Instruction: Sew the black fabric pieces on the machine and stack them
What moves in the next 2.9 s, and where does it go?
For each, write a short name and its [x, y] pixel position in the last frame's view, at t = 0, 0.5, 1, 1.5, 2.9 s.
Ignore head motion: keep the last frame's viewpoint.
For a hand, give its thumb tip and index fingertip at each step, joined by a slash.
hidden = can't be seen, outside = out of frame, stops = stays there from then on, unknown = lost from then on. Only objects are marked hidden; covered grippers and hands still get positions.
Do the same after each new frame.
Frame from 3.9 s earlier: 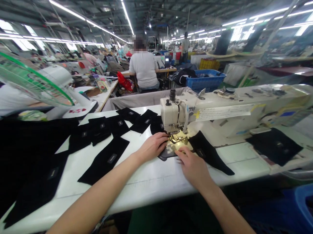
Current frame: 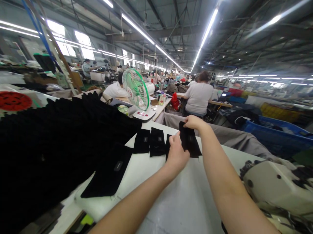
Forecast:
black labeled fabric piece: [111, 171] [111, 171] [111, 171] [111, 171] [110, 192]
black labeled fabric piece: [189, 140] [181, 151] [167, 148] [159, 140] [117, 174]
left hand: [184, 152]/[179, 134] [173, 170]/[171, 160] [161, 154]/[160, 153] [152, 150]/[151, 147] [98, 200]/[97, 184]
right hand: [181, 128]/[183, 126] [175, 134]/[176, 131] [163, 136]/[165, 134] [153, 130]/[155, 128] [120, 161]/[124, 158]

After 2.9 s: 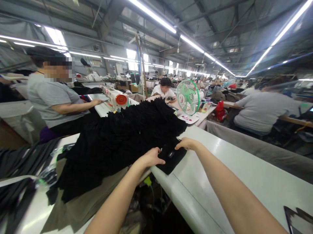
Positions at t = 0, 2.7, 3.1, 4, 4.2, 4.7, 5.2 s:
left hand: [163, 164]/[161, 155] [168, 106]/[165, 105] [178, 102]/[172, 101] outside outside unknown
right hand: [174, 146]/[176, 145] [220, 176]/[215, 179] [224, 181]/[217, 180] unknown

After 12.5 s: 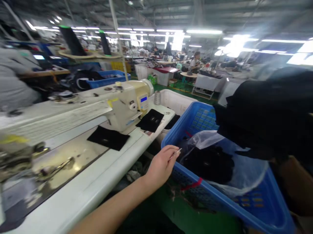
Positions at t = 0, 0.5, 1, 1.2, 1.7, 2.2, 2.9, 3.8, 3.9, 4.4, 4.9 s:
black labeled fabric piece: [109, 138] [108, 143] [71, 171] [47, 190] [23, 197] outside hidden hidden hidden hidden outside
bundle of black fabric pieces: hidden hidden [116, 159] [117, 159] [89, 162] [97, 146] [97, 156] stops
pink thread snips: [177, 152] hidden hidden hidden [36, 202] outside hidden outside outside outside outside
left hand: [176, 152]/[180, 153] [93, 141]/[94, 140] unknown

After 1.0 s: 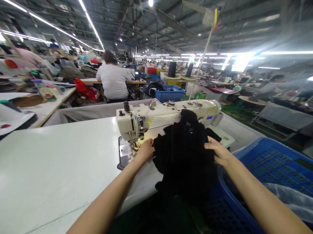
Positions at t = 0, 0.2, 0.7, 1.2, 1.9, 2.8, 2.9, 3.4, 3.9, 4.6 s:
black labeled fabric piece: [159, 148] [150, 153] [142, 150] [137, 158] [124, 195] [96, 183] [100, 187] [120, 187] [123, 196] [126, 199]
bundle of black fabric pieces: [186, 156] [180, 156] [165, 148] [173, 139] [170, 146] stops
pink thread snips: hidden hidden [137, 156] [115, 167] [84, 187] [110, 185] [114, 188] [138, 198] [162, 208] [162, 204]
right hand: [199, 147]/[198, 141] [185, 148]/[185, 146] [170, 134]/[172, 128] [165, 151]/[156, 145] [152, 183]/[153, 170] [109, 216]/[114, 203] [107, 218]/[110, 206] [132, 202]/[126, 199] [147, 193]/[145, 199] [146, 199]/[144, 202]

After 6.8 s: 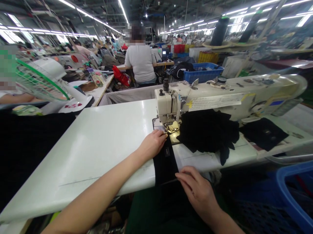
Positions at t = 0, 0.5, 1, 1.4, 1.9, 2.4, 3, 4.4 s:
black labeled fabric piece: [165, 161] [163, 158] [163, 155] [163, 155] [163, 153] [162, 145] [161, 136] [153, 117]
left hand: [166, 139]/[167, 139] [164, 136]/[165, 134] [164, 135]/[166, 132] [164, 135]/[166, 131] [163, 133]/[166, 130] [171, 177]/[177, 169] [170, 164]/[174, 157] [165, 134]/[167, 132]
right hand: [183, 178]/[175, 176] [178, 172]/[173, 172] [178, 169]/[173, 169] [178, 170]/[173, 169] [178, 168]/[172, 167] [186, 175]/[173, 165] [180, 160]/[170, 155] [201, 136]/[202, 126]

